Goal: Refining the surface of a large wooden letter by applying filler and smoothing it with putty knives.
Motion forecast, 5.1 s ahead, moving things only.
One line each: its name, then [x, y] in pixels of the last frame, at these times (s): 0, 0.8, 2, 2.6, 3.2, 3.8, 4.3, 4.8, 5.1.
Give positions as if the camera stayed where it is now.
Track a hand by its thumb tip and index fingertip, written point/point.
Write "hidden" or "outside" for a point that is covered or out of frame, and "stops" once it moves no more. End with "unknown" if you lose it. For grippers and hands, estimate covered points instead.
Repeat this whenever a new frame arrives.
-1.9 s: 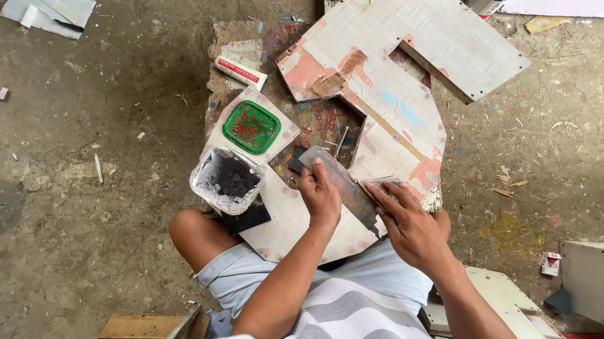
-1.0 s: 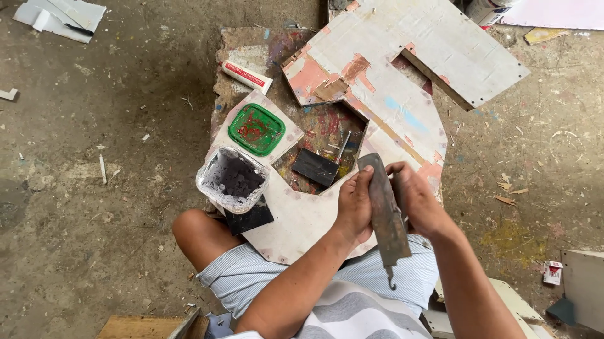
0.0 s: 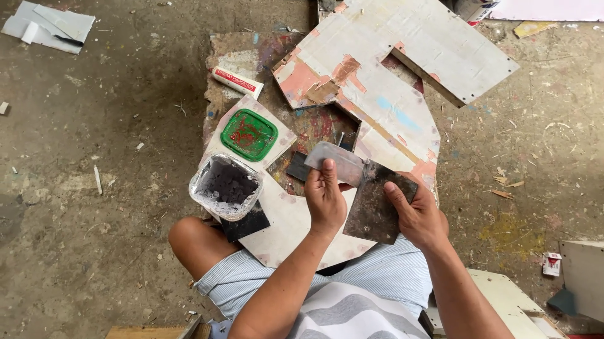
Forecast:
long narrow putty blade with hook: [345, 168] [301, 191] [309, 187] stops
wide dark rectangular metal scraper: [379, 204] [409, 154] [295, 69] [304, 67] [299, 68] [304, 50] [299, 53] [297, 60] [298, 61]
left hand: [325, 164]/[332, 160] [287, 172]/[289, 180] [302, 165]/[300, 177] stops
right hand: [388, 186]/[383, 177] [417, 153]/[417, 150] [298, 69]/[285, 72] [302, 83]/[288, 84] [299, 75]/[282, 78] [298, 67]/[281, 66] [296, 69]/[281, 70] [296, 76]/[279, 75] [299, 79]/[282, 79]

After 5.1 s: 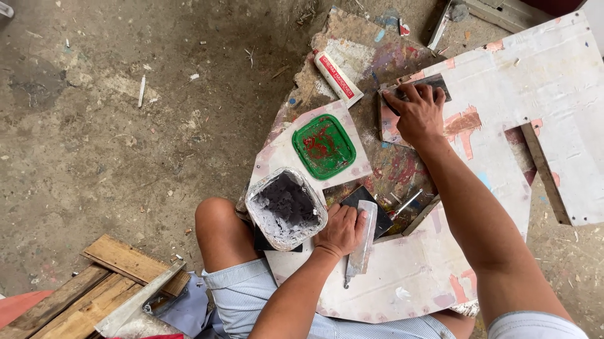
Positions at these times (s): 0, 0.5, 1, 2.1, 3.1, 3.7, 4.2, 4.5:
long narrow putty blade with hook: [362, 239] [362, 241] [363, 240] [421, 275] [438, 280] [430, 309] outside [408, 277]
wide dark rectangular metal scraper: [418, 92] [456, 91] [405, 67] [517, 314] [463, 331] [475, 337] outside [410, 335]
left hand: [366, 212]/[354, 220] [368, 213]/[355, 221] [366, 211]/[354, 221] [420, 235]/[427, 236] [432, 239]/[424, 258] [418, 247]/[428, 274] [454, 276]/[461, 308] [395, 219]/[411, 242]
right hand: [407, 111]/[388, 101] [436, 110]/[408, 99] [389, 103]/[383, 106] [527, 327]/[537, 295] [471, 331]/[467, 294] [520, 304]/[490, 294] [498, 301]/[453, 290] [401, 289]/[407, 283]

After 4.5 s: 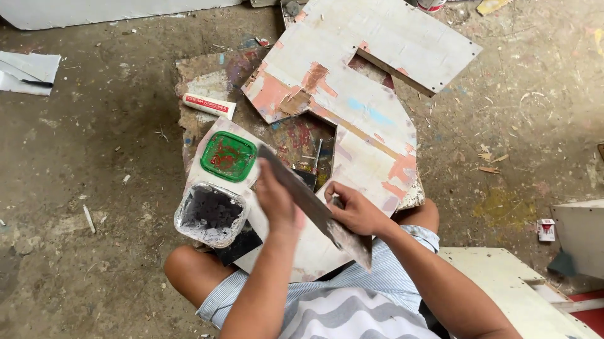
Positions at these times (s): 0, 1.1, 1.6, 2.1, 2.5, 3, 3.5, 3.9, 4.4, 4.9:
long narrow putty blade with hook: [298, 193] [315, 174] [325, 205] [321, 233] [298, 195] [308, 184] [300, 175] [307, 167] [318, 171] [295, 204]
wide dark rectangular metal scraper: [350, 237] [352, 195] [360, 186] [349, 177] [384, 155] [355, 226] [378, 191] [352, 201] [349, 197] [407, 114]
left hand: [259, 160]/[282, 169] [312, 187]/[306, 176] [322, 183]/[321, 192] [331, 184]/[342, 199] [273, 167]/[280, 177] [283, 161]/[287, 176] [276, 171]/[282, 169] [282, 168]/[291, 164] [305, 175]/[314, 174] [282, 188]/[283, 197]
right hand: [321, 210]/[328, 204] [352, 179]/[352, 174] [363, 170]/[366, 168] [348, 154]/[359, 160] [413, 141]/[403, 144] [359, 203]/[355, 224] [385, 173]/[382, 167] [356, 183]/[352, 183] [355, 178]/[352, 178] [412, 109]/[411, 105]

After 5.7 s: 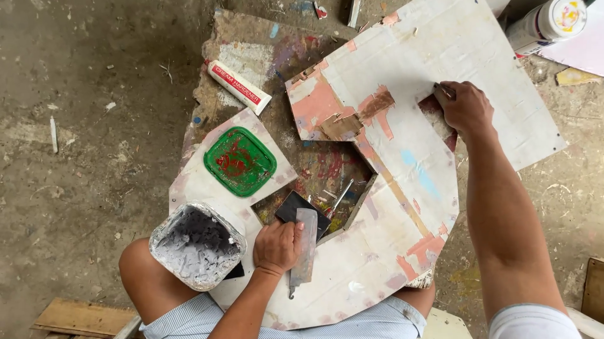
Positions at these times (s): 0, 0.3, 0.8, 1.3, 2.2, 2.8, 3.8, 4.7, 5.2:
long narrow putty blade with hook: [304, 248] [305, 248] [306, 248] [305, 248] [301, 249] [340, 271] [361, 318] [356, 274] [393, 280]
wide dark rectangular metal scraper: [445, 92] [439, 97] [446, 91] [452, 93] [487, 260] [441, 298] outside [409, 332] [403, 308]
left hand: [302, 225]/[292, 238] [303, 224]/[293, 236] [304, 224]/[294, 236] [303, 224]/[294, 236] [297, 224]/[289, 231] [320, 237]/[327, 244] [349, 266]/[350, 288] [320, 242]/[331, 235] [366, 276]/[372, 277]
right hand: [441, 94]/[442, 84] [441, 106]/[436, 87] [437, 87]/[438, 85] [435, 85]/[441, 87] [488, 264]/[502, 248] [447, 303]/[460, 286] outside [419, 291]/[400, 289] [418, 296]/[415, 293]

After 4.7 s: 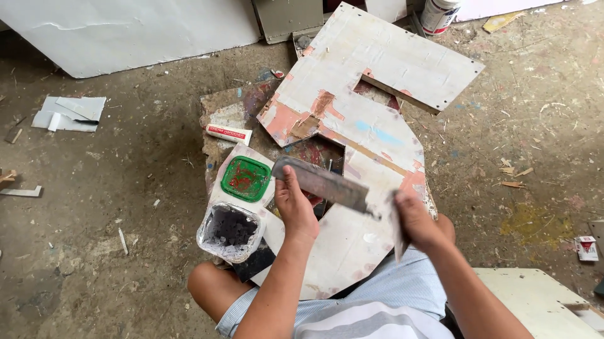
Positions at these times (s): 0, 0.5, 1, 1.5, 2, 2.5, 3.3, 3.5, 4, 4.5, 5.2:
long narrow putty blade with hook: [322, 184] [340, 172] [338, 194] [310, 224] [314, 222] stops
wide dark rectangular metal scraper: [398, 226] [377, 205] [374, 208] [436, 131] [387, 69] [383, 67] [393, 71] [392, 71] [393, 64] [394, 68] [383, 76]
left hand: [284, 167]/[296, 167] [319, 173]/[329, 179] [341, 187]/[342, 198] [297, 204]/[295, 215] [304, 201]/[300, 213] stops
right hand: [386, 190]/[380, 201] [382, 190]/[381, 191] [378, 192]/[377, 192] [438, 121]/[433, 117] [393, 69]/[377, 69] [386, 65]/[372, 68] [389, 81]/[371, 75] [388, 82]/[370, 74] [390, 66]/[374, 72] [389, 74]/[375, 77] [384, 73]/[386, 73]

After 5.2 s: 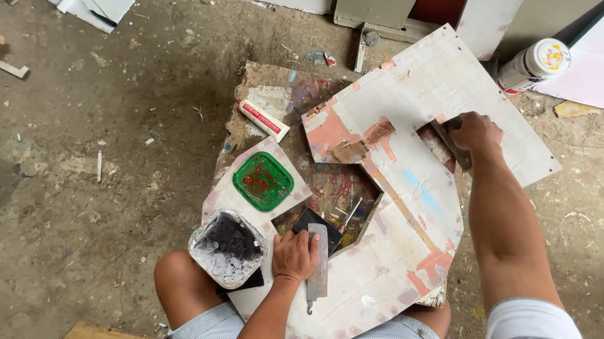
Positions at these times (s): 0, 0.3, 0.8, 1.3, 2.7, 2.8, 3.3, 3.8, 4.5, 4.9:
long narrow putty blade with hook: [318, 263] [317, 261] [314, 263] [310, 265] [354, 302] [354, 299] [357, 294] [337, 263] [342, 267] [346, 267]
wide dark rectangular metal scraper: [457, 137] [483, 181] [456, 336] [392, 293] [396, 314] [396, 310] [388, 306] [364, 271] stops
square plastic tub of gray filler: [227, 248] [227, 248] [227, 248] [227, 248] [227, 248] [227, 248] [227, 248] [227, 248] [223, 242] [250, 103]
left hand: [317, 236]/[306, 242] [315, 234]/[306, 240] [310, 235]/[302, 240] [309, 239]/[299, 244] [345, 285]/[340, 283] [346, 283]/[340, 281] [347, 295]/[338, 259] [172, 270]/[171, 243] [246, 269]/[192, 242] [274, 134]/[210, 109]
right hand: [460, 135]/[461, 135] [481, 170]/[481, 166] [471, 326]/[473, 326] [411, 298]/[419, 291] [381, 328]/[389, 298] [381, 327]/[388, 296] [372, 323]/[379, 294] [356, 285]/[351, 279] [360, 288]/[351, 274] [361, 288]/[353, 269]

